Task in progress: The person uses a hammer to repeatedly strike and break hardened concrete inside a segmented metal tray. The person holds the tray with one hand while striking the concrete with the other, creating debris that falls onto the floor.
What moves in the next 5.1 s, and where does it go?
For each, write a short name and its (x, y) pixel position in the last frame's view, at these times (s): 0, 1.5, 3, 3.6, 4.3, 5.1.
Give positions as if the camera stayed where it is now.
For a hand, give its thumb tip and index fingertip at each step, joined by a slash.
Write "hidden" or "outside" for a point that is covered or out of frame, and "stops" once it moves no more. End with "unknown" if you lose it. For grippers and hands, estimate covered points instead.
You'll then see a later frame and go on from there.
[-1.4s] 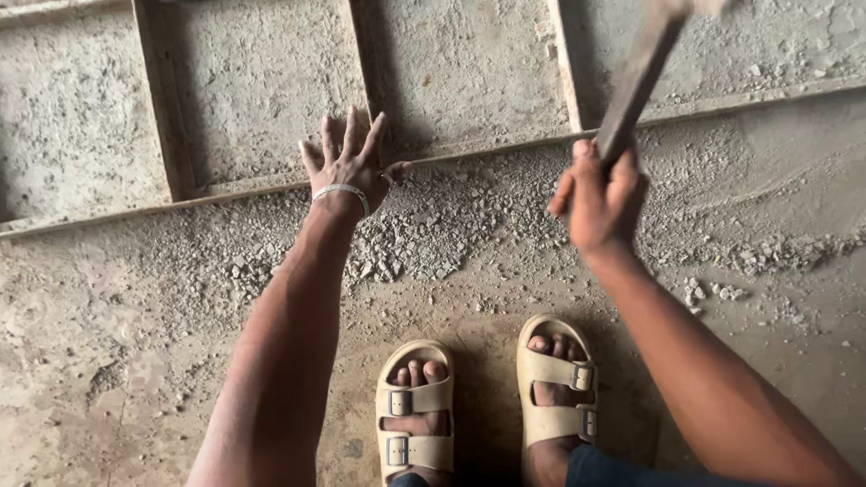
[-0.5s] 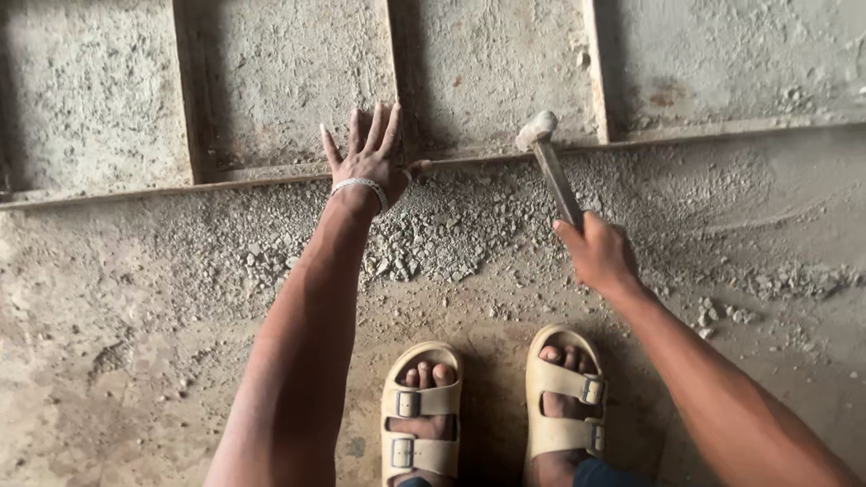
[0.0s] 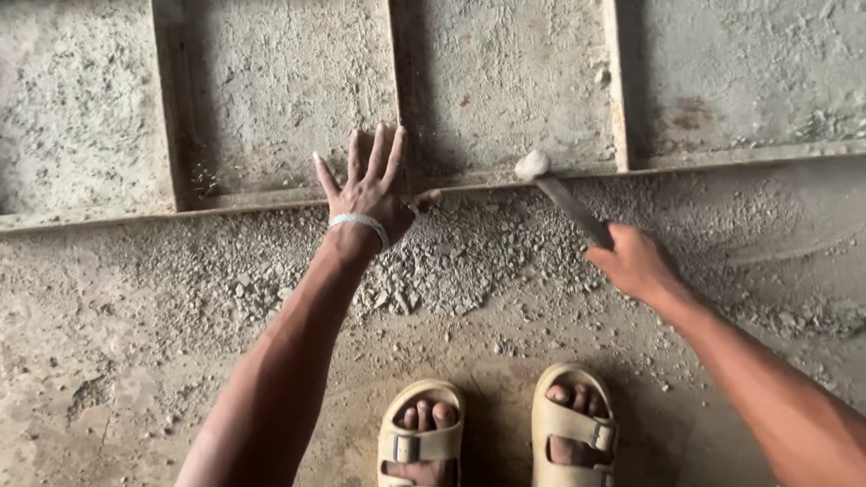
short-handled sledge hammer: (570, 206) (561, 166) (658, 145) (578, 199) (601, 168) (671, 139)
left hand: (438, 193)/(399, 126) (409, 201)/(388, 133) (412, 223)/(371, 137) (407, 217)/(365, 137) (393, 216)/(364, 136) (394, 195)/(367, 133)
right hand: (594, 251)/(608, 257) (560, 246)/(580, 260) (590, 221)/(600, 244) (595, 238)/(609, 253) (605, 236)/(628, 247) (612, 229)/(625, 251)

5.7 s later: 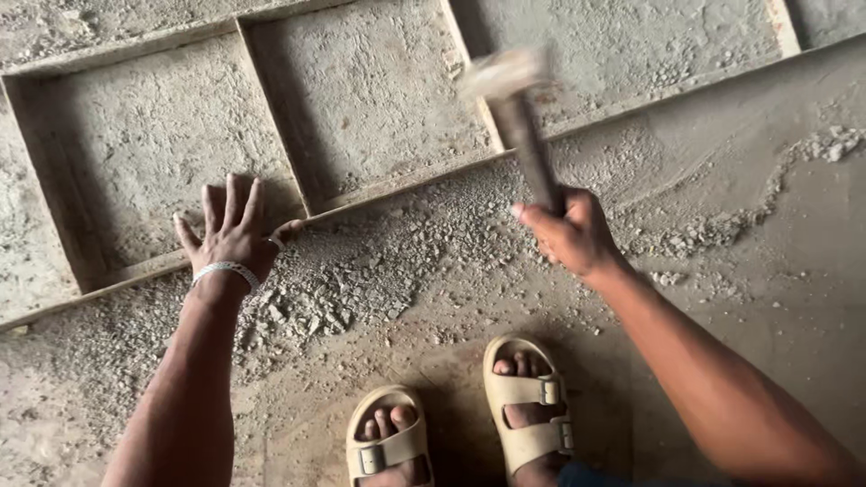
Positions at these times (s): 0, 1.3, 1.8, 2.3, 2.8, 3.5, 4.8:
short-handled sledge hammer: (525, 135) (531, 172) (494, 187) (504, 192) (534, 135) (463, 122) (407, 157)
left hand: (295, 227)/(256, 179) (287, 232)/(254, 186) (289, 224)/(256, 183) (302, 234)/(259, 177) (312, 230)/(263, 173) (301, 236)/(258, 178) (299, 245)/(258, 186)
right hand: (516, 213)/(539, 233) (537, 223)/(550, 232) (508, 221)/(526, 240) (501, 241)/(525, 253) (501, 199)/(517, 227) (448, 196)/(457, 221) (399, 234)/(416, 245)

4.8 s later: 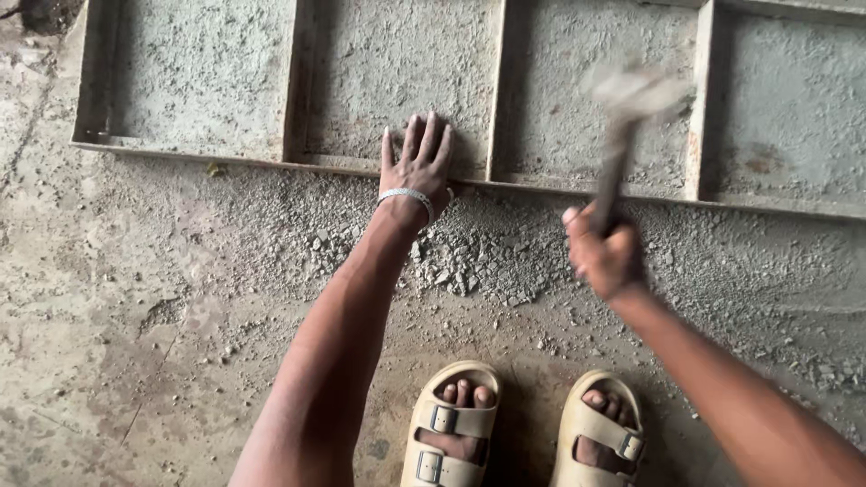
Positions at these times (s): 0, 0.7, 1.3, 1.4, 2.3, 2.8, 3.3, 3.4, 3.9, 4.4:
short-handled sledge hammer: (617, 152) (540, 195) (556, 176) (533, 211) (500, 190) (510, 209) (525, 162) (505, 200) (527, 127) (496, 73)
left hand: (458, 192)/(449, 123) (461, 197)/(449, 128) (451, 195)/(444, 126) (447, 193)/(441, 124) (349, 144)/(315, 106) (349, 146)/(306, 99) (347, 150)/(298, 103) (346, 145)/(298, 101) (340, 136)/(293, 106) (339, 138)/(294, 108)
right hand: (568, 224)/(577, 242) (553, 234)/(560, 254) (554, 229)/(557, 246) (532, 252)/(552, 270) (518, 239)/(536, 259) (516, 250)/(538, 266) (517, 217)/(527, 239) (507, 239)/(526, 259) (496, 203)/(506, 222) (491, 181)/(500, 192)

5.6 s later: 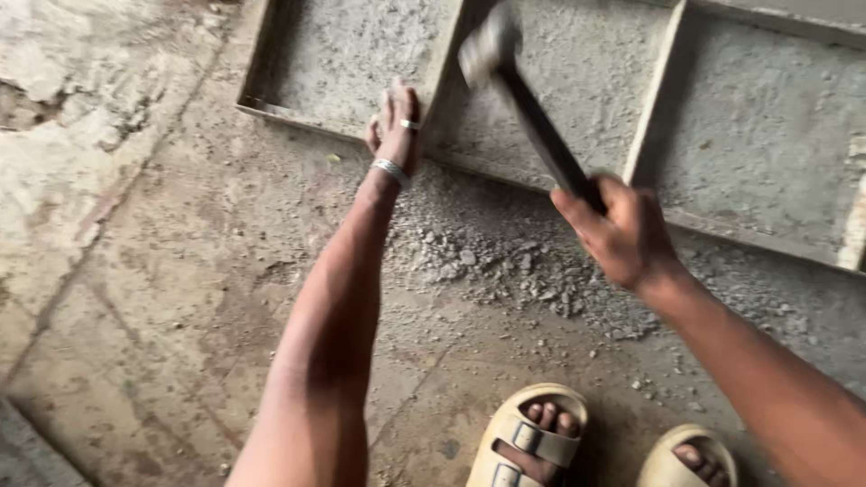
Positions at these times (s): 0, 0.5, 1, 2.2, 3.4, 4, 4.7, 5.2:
short-handled sledge hammer: (533, 119) (568, 196) (574, 199) outside outside outside outside outside
left hand: (416, 112)/(404, 85) (425, 114)/(413, 84) (453, 136)/(429, 85) (596, 236)/(585, 150) (655, 282)/(652, 187) (665, 285)/(663, 188) (653, 287)/(657, 190) (659, 290)/(661, 190)
right hand: (569, 206)/(585, 225) (589, 246)/(607, 260) (573, 250)/(586, 263) (787, 314)/(785, 332) outside outside outside outside

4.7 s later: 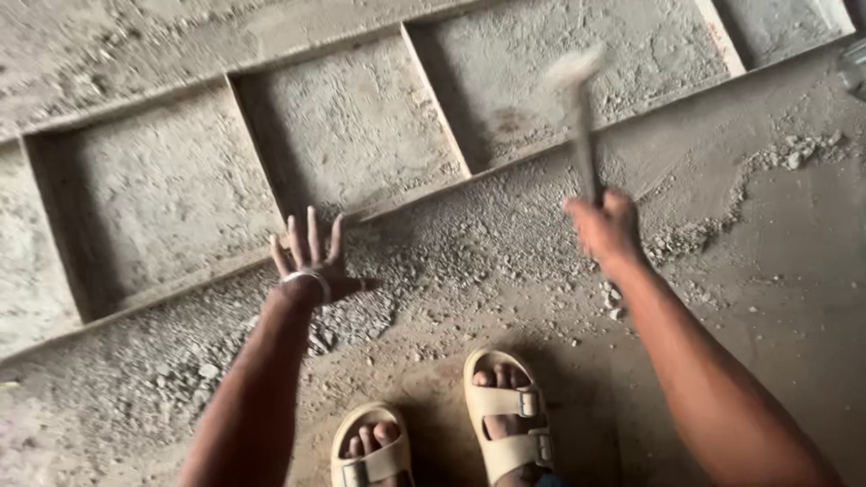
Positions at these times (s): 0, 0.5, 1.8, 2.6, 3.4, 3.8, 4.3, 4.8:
short-handled sledge hammer: (583, 135) (548, 178) (686, 89) (684, 97) (578, 135) (516, 120) (463, 154) (369, 172)
long segmented metal tray: (436, 99) (436, 99) (436, 99) (436, 99) (436, 99) (449, 84) (403, 120) (311, 141)
left hand: (383, 288)/(337, 219) (386, 287)/(338, 217) (388, 287)/(343, 214) (395, 279)/(350, 212) (393, 223)/(400, 208) (386, 212)/(388, 200) (325, 245)/(344, 242) (233, 261)/(225, 263)
right hand: (568, 204)/(577, 210) (555, 231)/(562, 235) (624, 164)/(635, 174) (627, 183)/(633, 190) (579, 185)/(596, 196) (550, 159)/(567, 145) (504, 192)/(524, 181) (410, 217)/(433, 190)

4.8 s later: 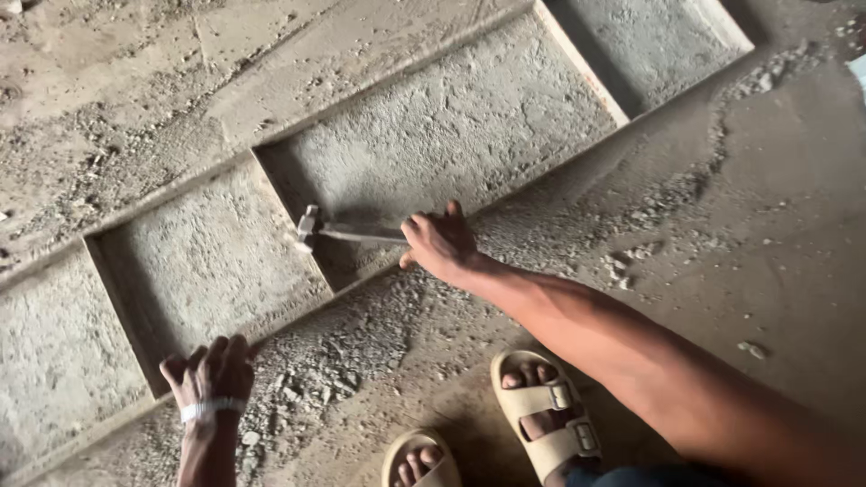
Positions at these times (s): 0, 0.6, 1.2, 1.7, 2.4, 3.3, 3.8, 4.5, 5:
short-handled sledge hammer: (352, 233) (387, 188) (531, 103) (511, 127) (511, 117) (500, 185) (541, 134) (541, 141) (571, 112)
long segmented metal tray: (292, 221) (257, 194) (252, 201) stops
left hand: (249, 349)/(243, 353) (235, 318)/(215, 316) (368, 282)/(345, 238) (370, 287)/(345, 237) (368, 286)/(344, 236) (368, 285)/(342, 237) stops
right hand: (400, 263)/(416, 232) (437, 222)/(455, 213) (535, 166)/(522, 200) (534, 175)/(518, 217) (526, 175)/(514, 216) (523, 198)/(534, 239) (546, 178)/(531, 219) (555, 164)/(553, 206) (565, 163)/(562, 207)

